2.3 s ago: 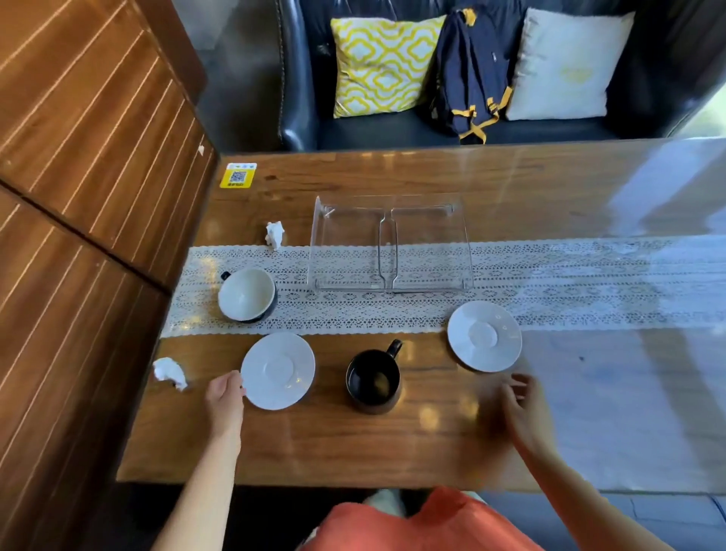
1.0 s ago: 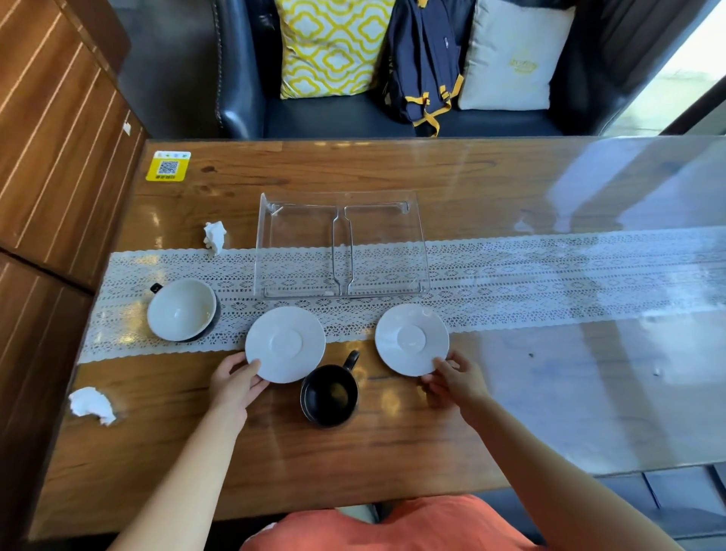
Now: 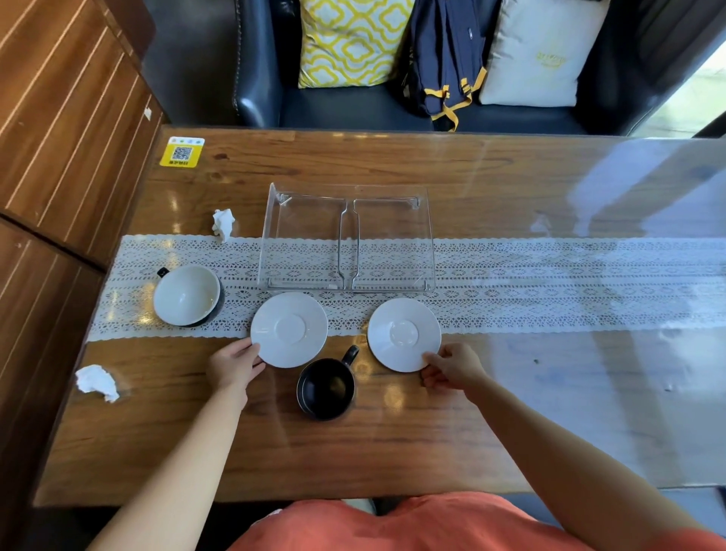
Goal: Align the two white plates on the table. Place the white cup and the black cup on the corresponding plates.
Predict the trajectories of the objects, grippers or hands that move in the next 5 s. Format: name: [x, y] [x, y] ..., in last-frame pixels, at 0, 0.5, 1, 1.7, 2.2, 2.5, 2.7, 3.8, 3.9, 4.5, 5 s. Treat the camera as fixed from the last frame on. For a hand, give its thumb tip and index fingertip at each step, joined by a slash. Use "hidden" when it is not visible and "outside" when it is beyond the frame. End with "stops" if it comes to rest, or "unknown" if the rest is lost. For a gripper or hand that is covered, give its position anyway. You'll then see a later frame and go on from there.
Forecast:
cup with white interior: [187, 295] [187, 295] [187, 295] [187, 295] [187, 295] [193, 295] [193, 301] [179, 326] [178, 326] [230, 322] [279, 310]
black mug: [326, 389] [326, 389] [326, 389] [326, 389] [326, 389] [326, 389] [330, 387] [358, 387] [358, 386] [372, 380] [421, 333]
left hand: [258, 348]/[252, 340] [258, 349]/[251, 342] [260, 353]/[256, 343] [202, 360]/[212, 354] [153, 270]/[165, 261] [161, 268]/[180, 267] [153, 283]/[167, 283] [181, 364]/[188, 367] [182, 364]/[192, 365] [212, 362]/[228, 361] [268, 348]/[282, 345]
right hand: [426, 355]/[430, 365] [425, 356]/[433, 366] [425, 355]/[435, 366] [402, 347]/[415, 355] [350, 357]/[343, 355] [350, 358]/[346, 357] [359, 363]/[359, 361] [373, 422]/[362, 442] [372, 422]/[359, 442] [389, 413]/[382, 439] [432, 367]/[425, 389]

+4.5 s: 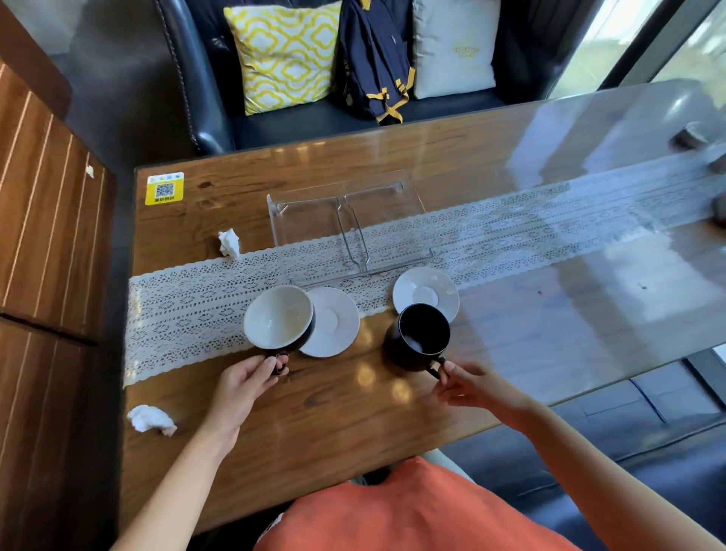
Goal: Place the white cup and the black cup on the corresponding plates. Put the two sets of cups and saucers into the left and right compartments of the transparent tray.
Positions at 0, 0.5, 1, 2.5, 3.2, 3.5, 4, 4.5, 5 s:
white saucer: [425, 294] [425, 294] [425, 294] [425, 294] [425, 294] [428, 297] [429, 292] [423, 279] [394, 226]
cup with white interior: [279, 318] [321, 296] [318, 310] [321, 312] [330, 310] stops
black mug: [420, 335] [449, 284] [439, 284] [436, 286] [436, 285] [435, 285] [436, 275] [432, 262] [400, 211]
left hand: [272, 359]/[286, 355] [320, 333]/[331, 328] [318, 346]/[327, 340] [329, 350]/[318, 348] [424, 291]/[409, 298] [424, 286]/[414, 292] [419, 276]/[410, 286] [412, 264]/[404, 275] [385, 212]/[384, 216]
right hand: [443, 360]/[444, 382] [465, 312]/[466, 330] [456, 310]/[459, 326] [454, 311]/[450, 327] [460, 271]/[451, 283] [452, 280]/[446, 285] [456, 267]/[447, 280] [454, 251]/[444, 263] [416, 209]/[413, 223]

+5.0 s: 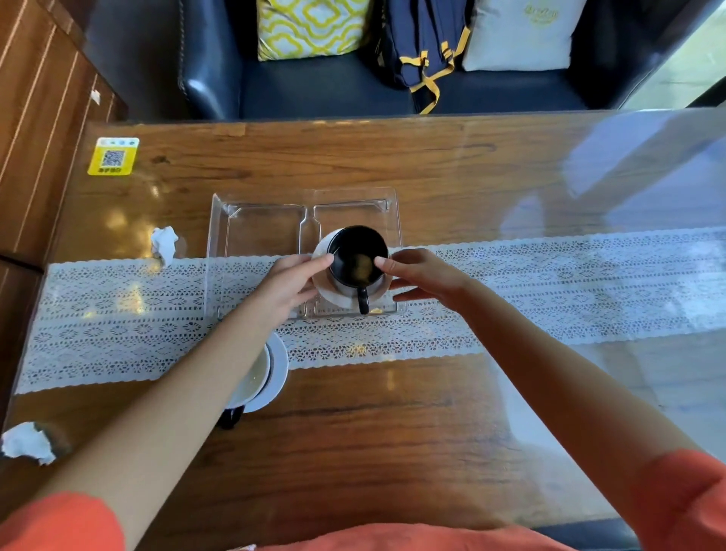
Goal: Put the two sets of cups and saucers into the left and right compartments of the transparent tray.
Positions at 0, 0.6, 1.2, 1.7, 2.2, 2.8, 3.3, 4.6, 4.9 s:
white saucer: [261, 376] [261, 376] [261, 376] [261, 376] [261, 376] [247, 386] [251, 305] [260, 269] [259, 266]
white saucer: [351, 270] [350, 260] [350, 259] [353, 252] stops
cup with white interior: [245, 378] [245, 378] [245, 378] [245, 378] [245, 378] [238, 382] [242, 293] [257, 250] [257, 249]
black mug: [357, 258] [353, 239] stops
left hand: [334, 258]/[334, 262] [333, 234]/[329, 245] [331, 235]/[314, 245] [231, 300]/[236, 287] [196, 364]/[202, 353] [204, 387]/[211, 366] [201, 295]/[205, 285] [226, 272]/[231, 292] [224, 270]/[225, 289]
right hand: [376, 262]/[377, 272] [371, 241]/[388, 238] [373, 233]/[381, 239] [384, 325]/[379, 326] [257, 372]/[275, 377] [259, 394]/[273, 379] [264, 304]/[283, 291] [273, 269]/[285, 290] [272, 268]/[285, 289]

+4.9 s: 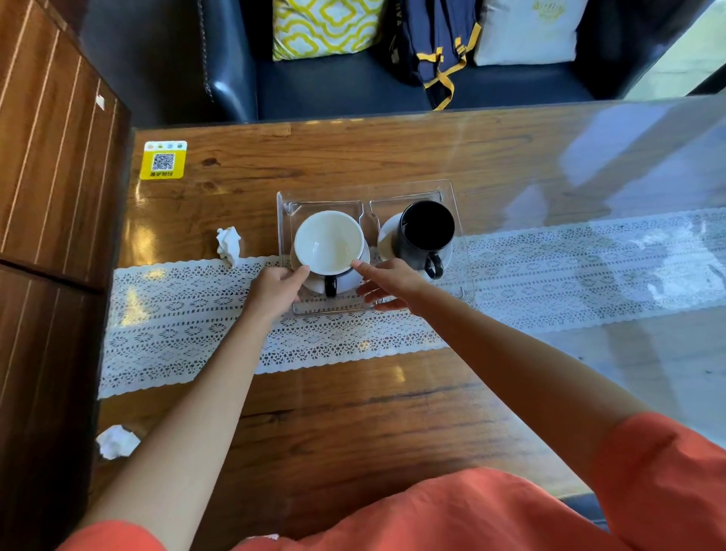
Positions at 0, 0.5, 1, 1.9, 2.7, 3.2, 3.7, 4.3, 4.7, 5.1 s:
white saucer: [329, 260] [329, 259] [326, 249] [324, 241] stops
cup with white interior: [329, 243] [329, 243] [326, 232] [323, 216] [325, 209] stops
black mug: [424, 232] [424, 232] [424, 232] [424, 232] [416, 225] [417, 218] [424, 218] [428, 220] stops
left hand: [307, 264]/[308, 283] [301, 241]/[305, 245] [296, 226]/[301, 226] [304, 201]/[304, 191] [375, 213]/[382, 218] [372, 205]/[384, 211] [379, 203]/[396, 205] [383, 207]/[397, 209] [346, 180]/[348, 188] [311, 172]/[309, 203]
right hand: [353, 260]/[358, 281] [360, 277]/[360, 290] [361, 265]/[357, 276] [375, 275]/[371, 279] [444, 262]/[438, 271] [441, 258]/[440, 260] [447, 261]/[437, 261] [444, 272]/[439, 265] [395, 279]/[386, 285] [358, 260]/[351, 270]

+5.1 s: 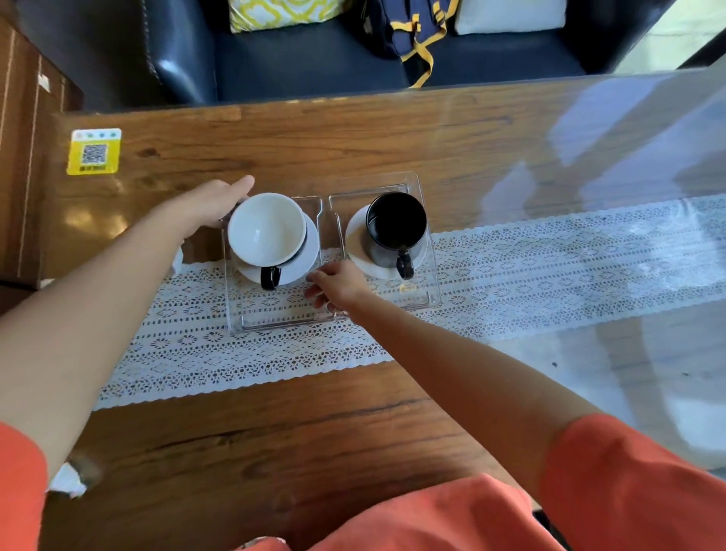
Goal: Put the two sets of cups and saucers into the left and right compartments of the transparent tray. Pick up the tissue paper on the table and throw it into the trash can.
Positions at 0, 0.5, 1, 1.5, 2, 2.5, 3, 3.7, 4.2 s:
crumpled white tissue: [66, 481] [66, 481] [66, 481] [66, 481] [66, 481] [66, 481] [66, 481] [17, 514] outside
crumpled white tissue: [177, 260] [177, 260] [177, 260] [177, 260] [177, 260] [177, 260] [177, 260] [166, 290] [17, 432]
left hand: [254, 177]/[258, 210] [243, 176]/[254, 205] [244, 181]/[250, 213] [243, 183]/[249, 208] [229, 214]/[245, 233] [238, 405]/[216, 371] [110, 465]/[57, 445] [20, 509]/[22, 489] outside
right hand: [314, 274]/[309, 284] [308, 268]/[306, 281] [307, 273]/[306, 287] [307, 271]/[308, 285] [311, 290]/[316, 299] [281, 382]/[254, 362] [165, 336]/[143, 293] [161, 297]/[160, 278] [9, 434]/[44, 432]

